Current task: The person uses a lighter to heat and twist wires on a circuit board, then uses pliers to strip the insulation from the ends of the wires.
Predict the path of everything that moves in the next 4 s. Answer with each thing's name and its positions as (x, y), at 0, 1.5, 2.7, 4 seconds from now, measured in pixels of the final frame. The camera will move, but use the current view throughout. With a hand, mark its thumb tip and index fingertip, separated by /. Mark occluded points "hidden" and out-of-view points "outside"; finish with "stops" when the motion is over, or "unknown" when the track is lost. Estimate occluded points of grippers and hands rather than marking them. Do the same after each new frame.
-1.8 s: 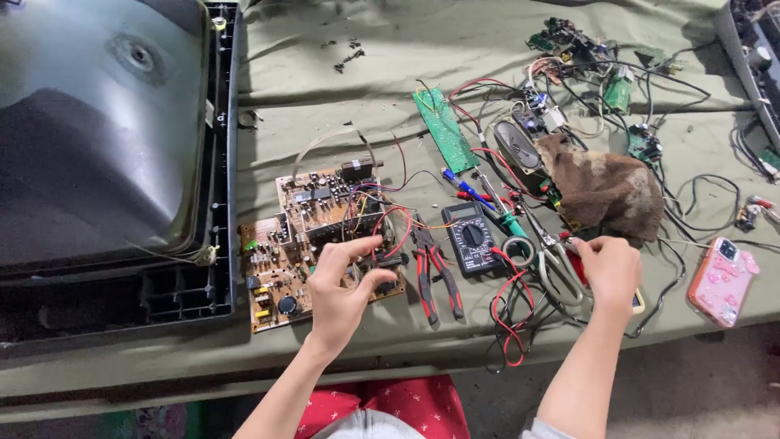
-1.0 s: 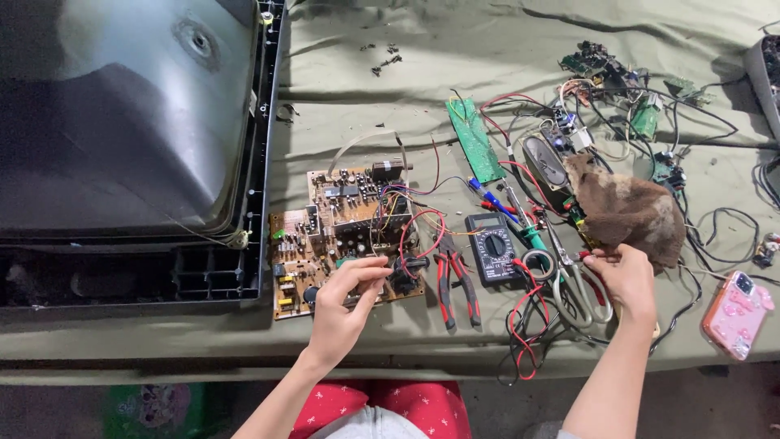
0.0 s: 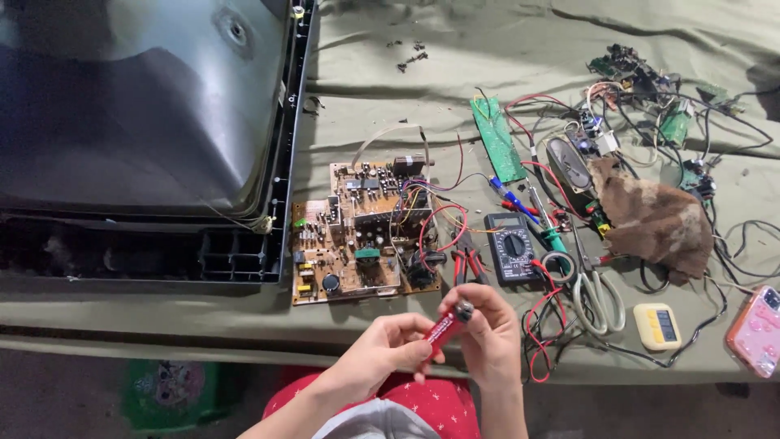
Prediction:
red lighter: (445, 328) (405, 308) (394, 301) (394, 299)
pair of red circuit board wires: (436, 216) (408, 247) (388, 242) (389, 242)
left hand: (431, 348)/(441, 340) (400, 238)/(387, 223) (359, 233)/(360, 230) (355, 239)/(360, 232)
right hand: (472, 318)/(461, 291) (418, 280)/(414, 325) (401, 283)/(401, 312) (404, 282)/(402, 312)

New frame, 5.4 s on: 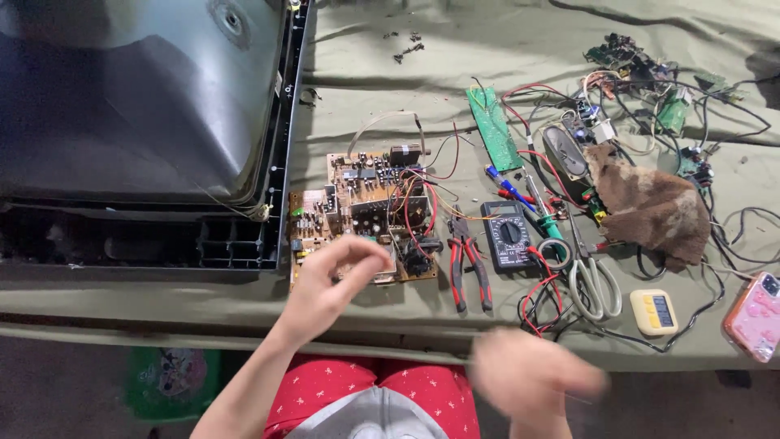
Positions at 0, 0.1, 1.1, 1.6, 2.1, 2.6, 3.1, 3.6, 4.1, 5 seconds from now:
red lighter: (443, 293) (446, 293) (393, 284) (390, 285) (391, 273) (383, 270) (384, 271) (392, 273) (399, 276) (415, 276)
pair of red circuit board wires: (411, 201) (411, 201) (398, 232) (390, 234) (387, 233) (385, 233) stops
left hand: (381, 267)/(388, 259) (380, 240)/(392, 228) (370, 217)/(386, 210) (359, 220)/(377, 216) (347, 221)/(369, 219) (342, 221)/(366, 218) (341, 221)/(365, 219) (340, 226)/(366, 221) (339, 231)/(364, 224) (343, 234)/(364, 223)
right hand: (554, 371)/(537, 370) (429, 305)/(447, 321) (405, 266)/(398, 297) (401, 268)/(394, 298) (404, 257)/(395, 283) (398, 254)/(387, 280) (398, 253)/(386, 280) (405, 257)/(395, 282) (413, 260)/(403, 289) (396, 244)/(389, 248)

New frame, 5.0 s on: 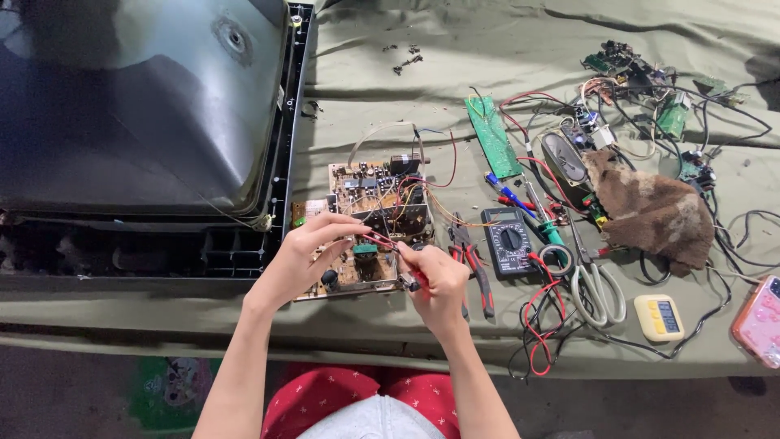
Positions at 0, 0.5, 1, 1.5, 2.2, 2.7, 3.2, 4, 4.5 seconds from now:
red lighter: (418, 280) (426, 278) (405, 284) (405, 313) (381, 297) (391, 285) stops
left hand: (347, 240)/(368, 229) (351, 242)/(368, 230) (352, 246)/(366, 237) (352, 253)/(361, 241) (344, 255)/(360, 242) (343, 256)/(359, 245) (341, 256)/(359, 243) (337, 245)/(360, 242) (336, 247)/(358, 241)
right hand: (399, 249)/(392, 253) (404, 248)/(399, 245) (393, 250)/(390, 255) (393, 302)/(385, 305) (389, 277)/(386, 305) (399, 269)/(390, 294) (396, 266)/(386, 290) stops

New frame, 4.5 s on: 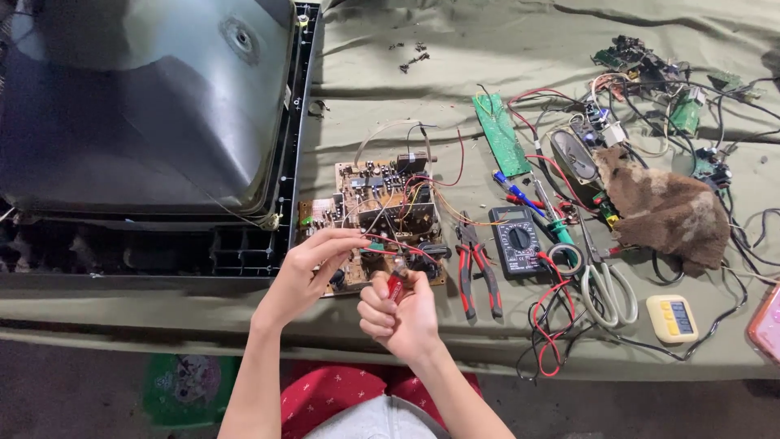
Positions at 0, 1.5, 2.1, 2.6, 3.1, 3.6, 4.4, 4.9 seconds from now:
red lighter: (395, 287) (408, 275) (419, 279) (396, 303) (397, 291) (394, 287) (402, 279) (388, 280)
right hand: (409, 267)/(393, 291) (389, 247)/(398, 261) (404, 246)/(406, 257) (407, 280)/(384, 309) (409, 266)/(395, 299) (408, 267)/(392, 295) (418, 262)/(401, 283) (406, 258)/(386, 282)

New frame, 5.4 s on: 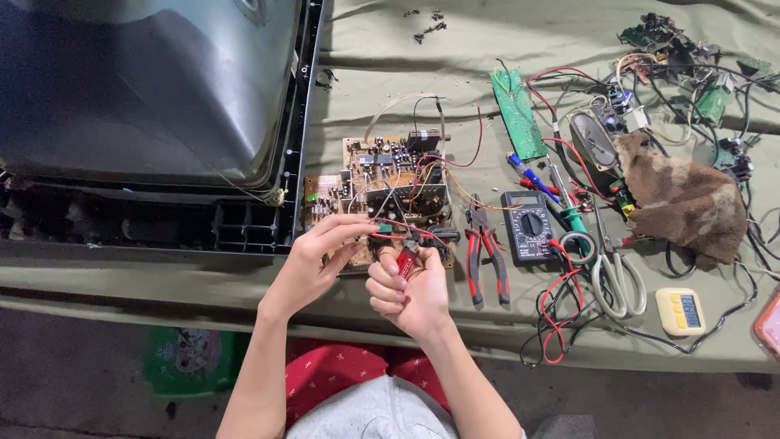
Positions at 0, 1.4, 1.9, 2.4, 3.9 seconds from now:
red lighter: (405, 263) (437, 271) (432, 271) (419, 281) (405, 267)
right hand: (422, 243)/(401, 266) (413, 239)/(408, 237) (414, 236)/(418, 249) (408, 240)/(403, 243) (423, 249)/(403, 266)

